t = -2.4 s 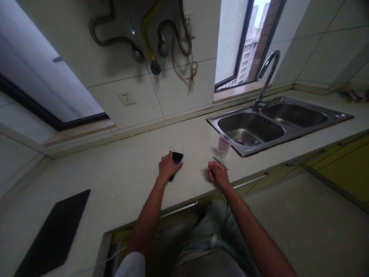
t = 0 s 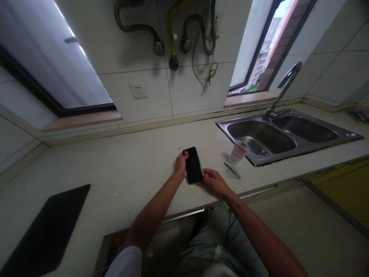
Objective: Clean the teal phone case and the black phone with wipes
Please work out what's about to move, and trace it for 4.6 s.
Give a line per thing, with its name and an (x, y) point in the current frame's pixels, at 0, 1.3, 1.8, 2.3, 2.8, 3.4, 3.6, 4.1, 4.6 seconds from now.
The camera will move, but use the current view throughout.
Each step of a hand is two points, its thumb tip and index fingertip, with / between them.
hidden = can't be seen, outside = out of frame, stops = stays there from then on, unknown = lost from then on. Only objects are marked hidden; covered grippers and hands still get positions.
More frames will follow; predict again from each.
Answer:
black phone with white back: (193, 165) (199, 157) (196, 156) (194, 159) (194, 161) (177, 169) stops
teal phone case: (194, 165) (201, 157) (197, 156) (195, 157) (216, 153) (215, 169) (212, 173) stops
right hand: (199, 179)/(197, 177) (206, 172)/(202, 166) (204, 171)/(199, 160) (203, 174)/(198, 160) (223, 162)/(219, 157) (218, 172)/(220, 167) (219, 175)/(217, 174) (222, 179)/(218, 179) (245, 158)/(255, 151)

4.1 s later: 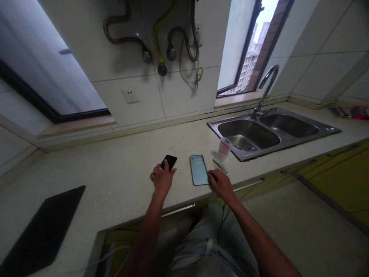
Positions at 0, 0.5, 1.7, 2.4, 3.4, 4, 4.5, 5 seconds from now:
white and pink cleaner bottle: (224, 149) (225, 149) (210, 169) (236, 169) (238, 168) (236, 168) (237, 170) (238, 171)
small grey wipe: (220, 166) (220, 166) (220, 166) (220, 166) (203, 151) (197, 164) (192, 161) (195, 162)
left hand: (174, 169)/(165, 161) (173, 168)/(164, 161) (191, 163)/(195, 162) (204, 160)/(204, 159) (205, 153)/(200, 150) (198, 158)/(201, 156) (191, 160)/(195, 153) (199, 156)/(196, 157)
right hand: (210, 175)/(206, 175) (230, 154)/(240, 147) (209, 168)/(210, 166) (246, 168)/(241, 165) (247, 166)/(244, 165) (245, 166)/(243, 165) (246, 167)/(244, 166) (249, 169)/(247, 167)

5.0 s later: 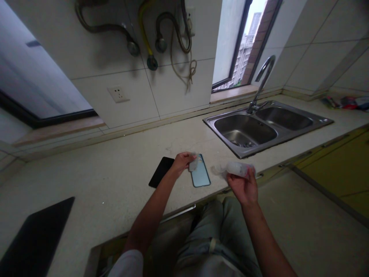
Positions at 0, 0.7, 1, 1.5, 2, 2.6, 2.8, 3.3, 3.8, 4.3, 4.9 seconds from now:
white and pink cleaner bottle: (238, 170) (238, 170) (237, 170) (238, 168) (257, 160) (219, 157) (219, 157) (210, 161) (221, 158) (217, 155) (214, 150)
small grey wipe: (193, 163) (191, 161) (187, 162) (190, 157) (191, 155) (197, 160) (196, 160) (195, 156) (194, 160) (192, 164) (193, 166)
left hand: (197, 157)/(194, 157) (194, 159)/(191, 155) (193, 157)/(186, 157) (185, 145)/(182, 151) (186, 149)/(189, 148) (194, 155)/(196, 150) (194, 154)/(196, 150) (193, 154)/(194, 149) (192, 155)/(193, 155) (196, 156)/(197, 159) (197, 153)/(202, 158)
right hand: (249, 168)/(247, 166) (250, 168)/(247, 166) (250, 168)/(247, 166) (246, 164)/(244, 163) (244, 158)/(255, 151) (210, 158)/(215, 148) (209, 158)/(215, 148) (201, 166)/(205, 152) (231, 154)/(226, 152) (218, 153)/(217, 153) (207, 151)/(211, 154)

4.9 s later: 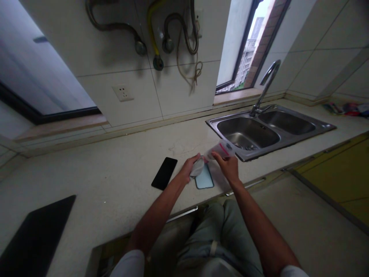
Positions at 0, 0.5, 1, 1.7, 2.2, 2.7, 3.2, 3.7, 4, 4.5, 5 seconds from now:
teal phone case: (203, 172) (203, 172) (203, 172) (203, 172) (199, 170) (193, 164) (197, 168) stops
white and pink cleaner bottle: (219, 152) (235, 147) stops
small grey wipe: (197, 167) (194, 162) (196, 164) (203, 168) (211, 166) (213, 165) (205, 151) (195, 160) (196, 174) (194, 155) (196, 173)
left hand: (201, 154)/(205, 160) (195, 153)/(198, 155) (197, 154)/(199, 154) (202, 160)/(203, 157) (193, 164)/(192, 164) (187, 152)/(194, 153) (189, 149)/(201, 153) (187, 151)/(199, 152) stops
right hand: (212, 153)/(215, 156) (228, 148)/(234, 146) (252, 148)/(261, 144) (208, 160)/(212, 165) (215, 160)/(215, 160) (218, 159)/(217, 159) (202, 153)/(200, 154) (194, 172)/(187, 165) (193, 196)/(188, 184) (183, 172)/(185, 156) (192, 197)/(188, 183)

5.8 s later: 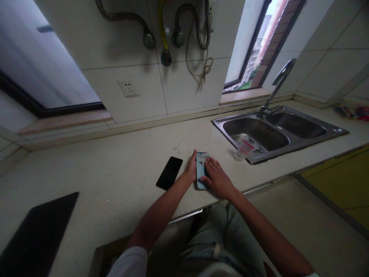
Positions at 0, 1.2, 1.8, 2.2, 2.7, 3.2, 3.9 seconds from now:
small grey wipe: (205, 160) (204, 176) (206, 170) (207, 155) (202, 166) (215, 174) (219, 161)
right hand: (200, 177)/(203, 162) (204, 186)/(203, 183) (210, 176)/(206, 168) (206, 157)/(202, 155) (206, 169)/(201, 165) (210, 171)/(209, 170) (222, 158)/(220, 159)

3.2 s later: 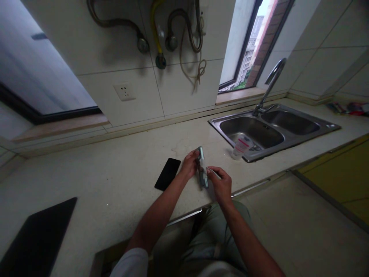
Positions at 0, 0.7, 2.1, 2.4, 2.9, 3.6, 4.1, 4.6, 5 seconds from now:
small grey wipe: (212, 173) (216, 161) (210, 161) (199, 152) (196, 177) (204, 175) (197, 179) (212, 171) (209, 163)
left hand: (198, 152)/(198, 152) (194, 151)/(206, 152) (195, 151)/(206, 153) (193, 151)/(205, 151) (189, 150)/(200, 150) (187, 152)/(199, 151) (186, 153)/(197, 150) (187, 152)/(197, 151) (189, 152)/(198, 151)
right hand: (207, 171)/(207, 170) (219, 158)/(217, 159) (207, 168)/(204, 158) (197, 162)/(195, 153) (198, 191)/(189, 181) (204, 188)/(196, 186) (204, 188)/(194, 187) (215, 179)/(210, 171) (212, 166)/(208, 161)

